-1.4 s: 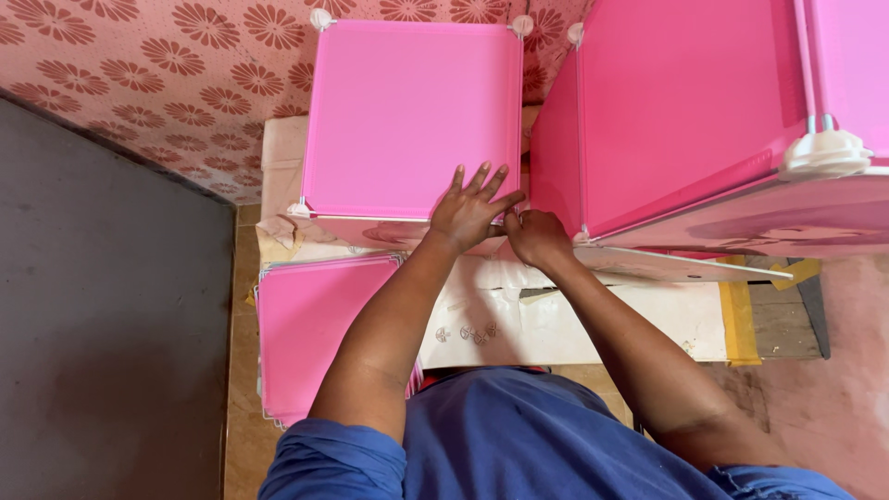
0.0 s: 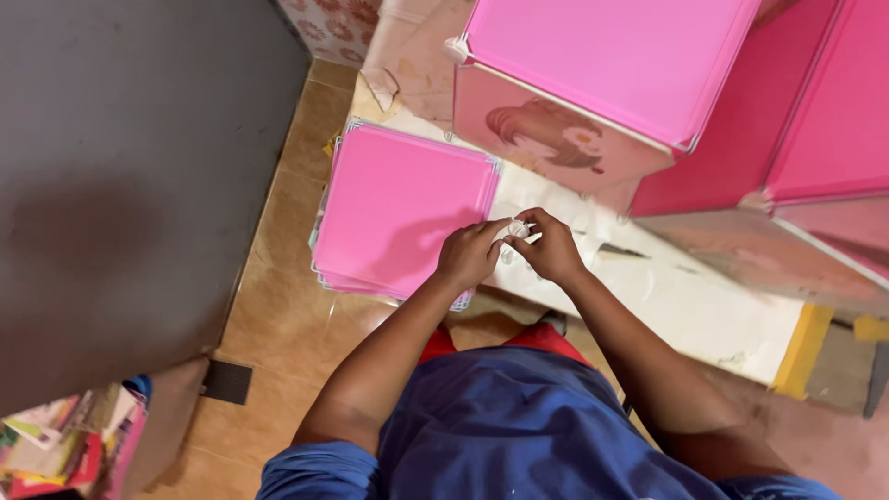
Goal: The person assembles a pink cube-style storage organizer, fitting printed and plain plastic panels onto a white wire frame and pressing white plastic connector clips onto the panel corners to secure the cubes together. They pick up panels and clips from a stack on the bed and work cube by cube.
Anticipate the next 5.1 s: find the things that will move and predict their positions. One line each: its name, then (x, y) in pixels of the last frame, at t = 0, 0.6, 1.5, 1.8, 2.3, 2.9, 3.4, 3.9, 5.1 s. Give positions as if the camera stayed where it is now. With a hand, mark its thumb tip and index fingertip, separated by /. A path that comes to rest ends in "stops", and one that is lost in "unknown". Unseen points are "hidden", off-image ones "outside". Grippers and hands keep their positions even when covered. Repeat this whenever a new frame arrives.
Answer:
white plastic connector clip: (518, 229) (509, 257) (532, 242) (540, 236) stops
cartoon-printed door panel: (545, 135) (545, 135) (545, 135) (579, 135) (527, 149) (542, 166) (548, 169) (554, 161) (545, 175)
left hand: (499, 244)/(509, 219) (485, 263)/(504, 246) (494, 204)/(509, 179) (486, 104)/(459, 81) (507, 72)/(474, 61) (504, 70)/(450, 61) (501, 71)/(450, 61) (470, 57)/(477, 45) (506, 65)/(459, 33)
right hand: (508, 240)/(522, 219) (503, 264)/(515, 246) (536, 197)/(540, 183) (505, 117)/(515, 86) (508, 106)/(512, 89) (524, 88)/(504, 53) (462, 60)/(463, 51) (448, 73)/(454, 58) (431, 68)/(438, 46)

